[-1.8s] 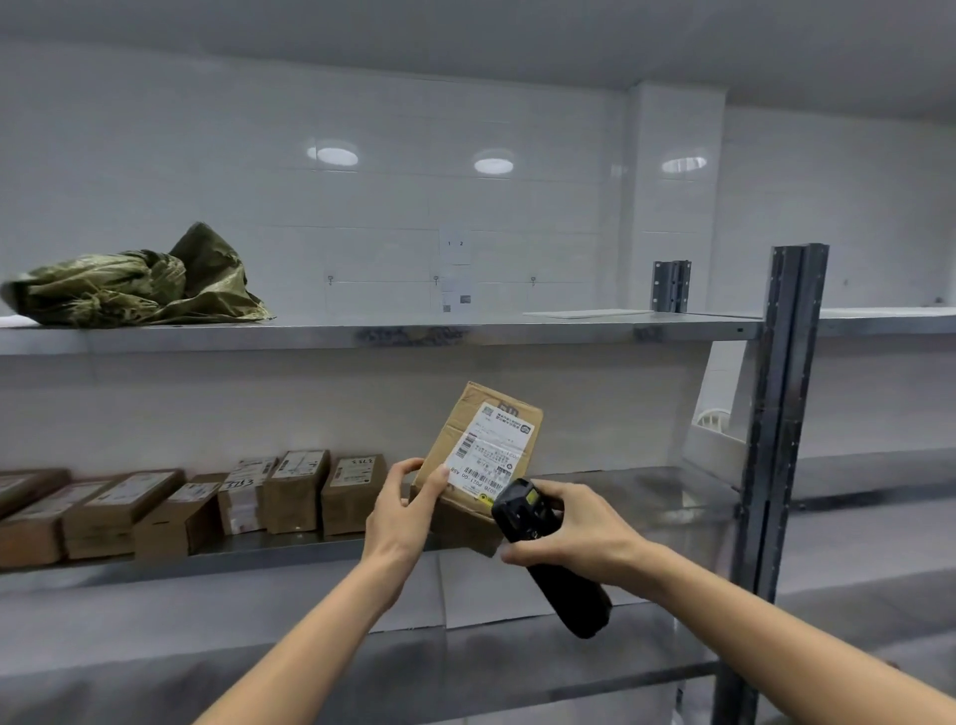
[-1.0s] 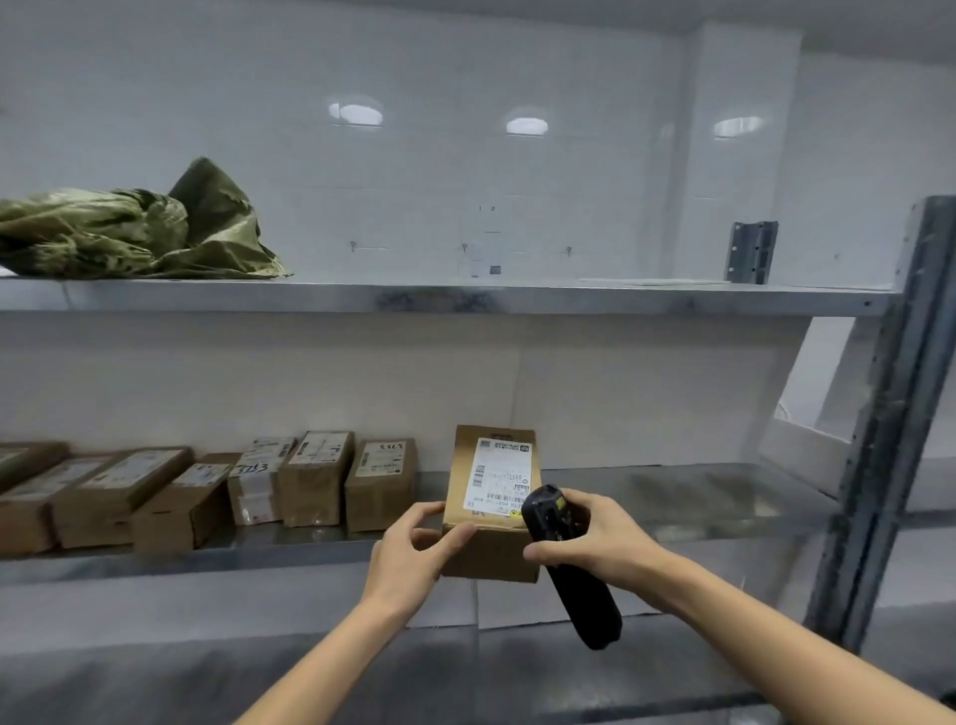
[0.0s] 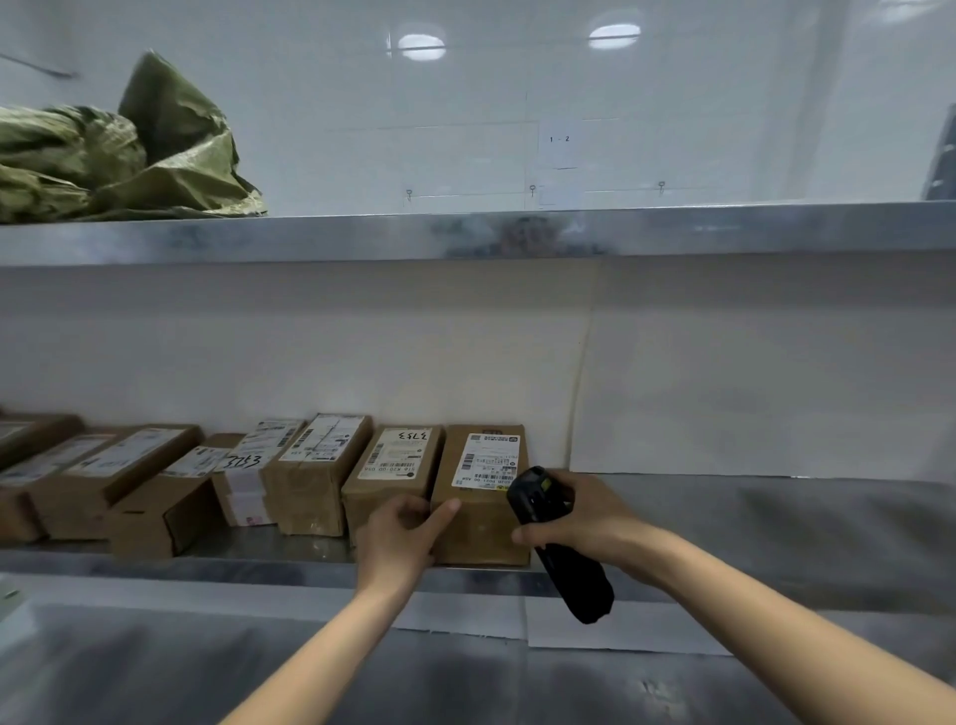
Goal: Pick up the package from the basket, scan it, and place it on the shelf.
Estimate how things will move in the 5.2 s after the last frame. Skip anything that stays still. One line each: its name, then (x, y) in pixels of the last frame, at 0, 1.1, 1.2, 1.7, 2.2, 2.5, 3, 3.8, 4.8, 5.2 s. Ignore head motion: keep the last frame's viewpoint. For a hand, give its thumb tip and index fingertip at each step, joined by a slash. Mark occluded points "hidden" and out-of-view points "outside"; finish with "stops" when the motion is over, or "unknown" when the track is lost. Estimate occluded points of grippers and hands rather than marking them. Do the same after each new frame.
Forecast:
black handheld barcode scanner: (560, 544) (89, 666) outside hidden outside outside outside outside outside outside
brown box with white label: (481, 493) (383, 584) stops
left hand: (457, 505)/(437, 515) outside outside unknown
right hand: (516, 541)/(517, 492) outside/(80, 538) outside unknown

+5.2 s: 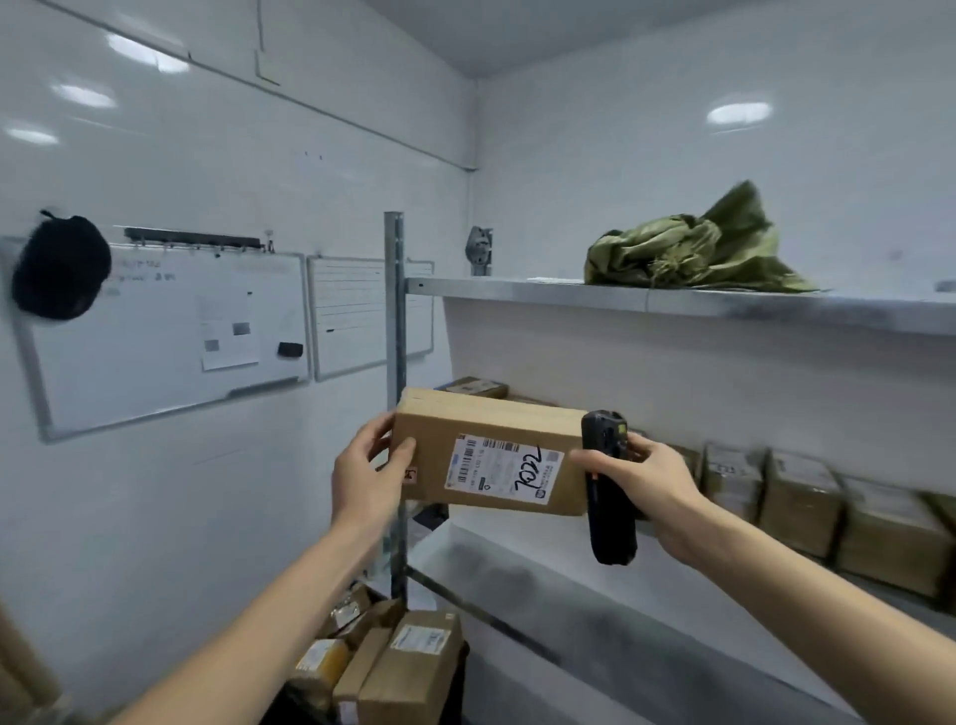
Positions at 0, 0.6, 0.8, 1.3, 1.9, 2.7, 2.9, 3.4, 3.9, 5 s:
black handheld barcode scanner: (609, 487) outside outside outside outside outside outside outside outside outside
long brown box marked 7022: (493, 451) outside outside outside outside outside outside outside outside outside
left hand: (408, 441)/(398, 409) (873, 478)/(851, 446) outside outside outside outside outside outside outside outside
right hand: (568, 455)/(586, 438) outside outside outside outside outside outside outside outside outside

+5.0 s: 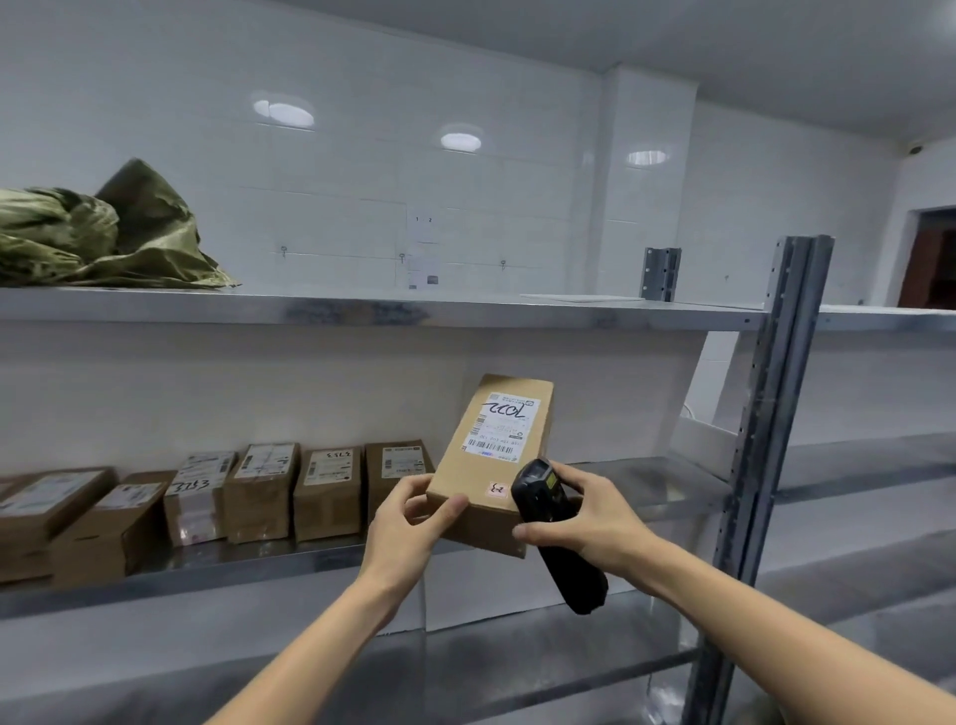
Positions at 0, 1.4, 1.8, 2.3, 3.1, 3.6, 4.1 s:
black handheld barcode scanner: (560, 535) (538, 512) (543, 511) (529, 467) hidden hidden hidden
long brown box marked 7022: (493, 462) (457, 502) (457, 502) (466, 493) stops
left hand: (464, 495)/(447, 479) (476, 506)/(455, 503) (473, 499)/(440, 497) (415, 477)/(388, 472) unknown
right hand: (515, 538)/(523, 473) (513, 513)/(506, 487) (521, 514)/(513, 490) (498, 474)/(504, 437) unknown

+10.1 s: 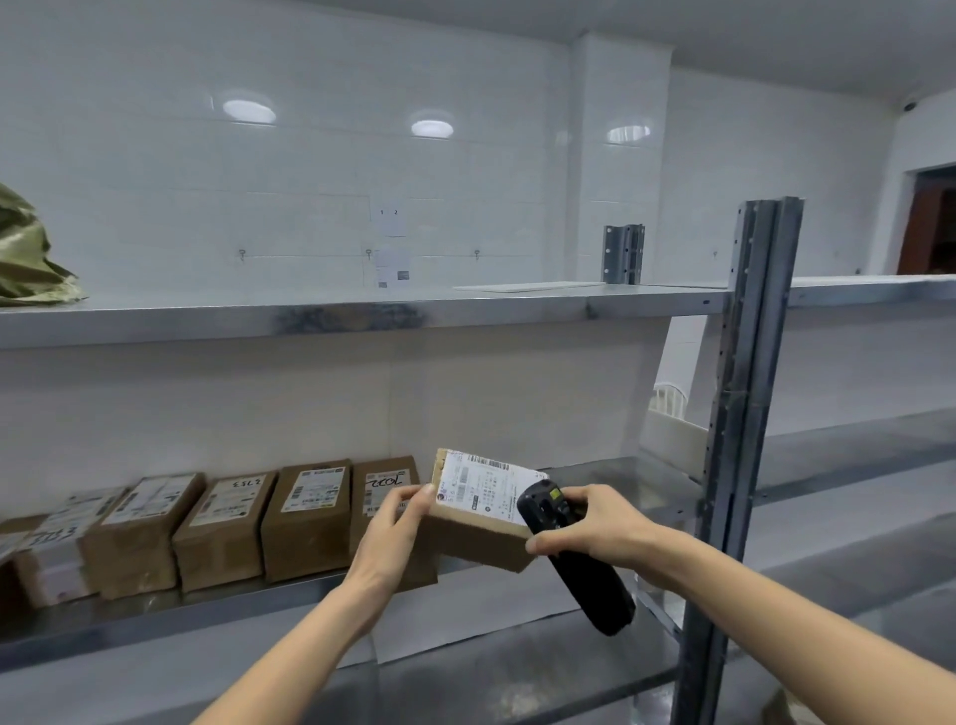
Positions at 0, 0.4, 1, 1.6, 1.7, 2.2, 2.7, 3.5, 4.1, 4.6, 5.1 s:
black handheld barcode scanner: (577, 556) (613, 529) (643, 508) (605, 516) (602, 515) (567, 506) (529, 505) (508, 483) (473, 443) outside hidden
small taped box with large label: (484, 508) (522, 502) (561, 492) (545, 468) (544, 467) (511, 482) (480, 493) (463, 475) (470, 484) hidden hidden
left hand: (432, 481)/(433, 488) (475, 482)/(460, 454) (523, 469)/(506, 442) (547, 480)/(509, 461) (536, 476)/(512, 464) (500, 482)/(477, 475) (478, 499)/(464, 485) (456, 477)/(443, 467) (379, 441)/(358, 430) outside unknown
right hand: (529, 557)/(536, 530) (570, 524)/(566, 496) (602, 504)/(595, 475) (568, 512)/(567, 469) (563, 508)/(565, 463) (531, 492)/(528, 459) (500, 497)/(495, 476) (491, 480)/(476, 462) (439, 442)/(442, 414) outside unknown

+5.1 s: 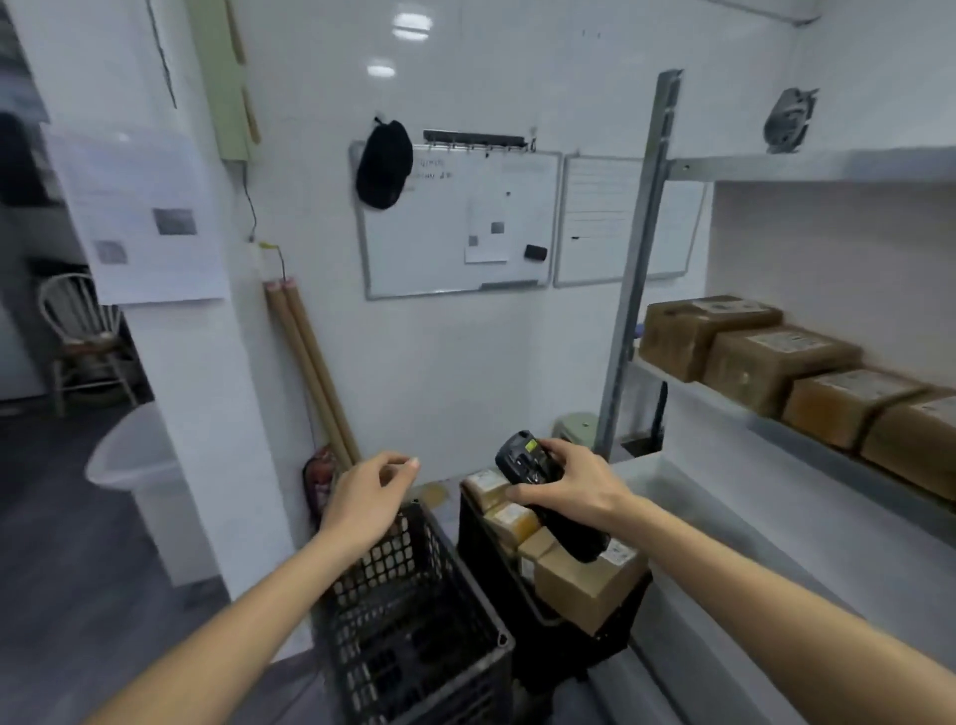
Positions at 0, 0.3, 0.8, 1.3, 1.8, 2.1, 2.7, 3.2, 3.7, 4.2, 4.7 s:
black handheld barcode scanner: (551, 496) (534, 473) (609, 535) (629, 553) (630, 556) (632, 558) (649, 566) (656, 564) (734, 514) (863, 499) (888, 562)
large taped box marked 7786: (592, 580) (592, 580) (592, 580) (592, 580) (579, 583) (577, 582) (580, 577) (581, 556) (634, 503) (712, 503) (710, 530)
left hand: (416, 457)/(414, 461) (429, 457)/(426, 461) (518, 526)/(510, 527) (532, 561)/(519, 567) (536, 560)/(524, 570) (539, 560)/(526, 572) (539, 558)/(527, 565) (528, 544)/(526, 542) (571, 494)/(563, 487) (664, 499)/(656, 461) (664, 503)/(669, 476)
right hand: (508, 494)/(522, 462) (504, 470)/(521, 453) (586, 530)/(600, 513) (606, 543)/(620, 537) (608, 546)/(619, 537) (610, 547)/(621, 537) (623, 551)/(637, 542) (632, 543)/(656, 529) (701, 492)/(730, 478) (803, 467)/(829, 442) (836, 574)/(861, 540)

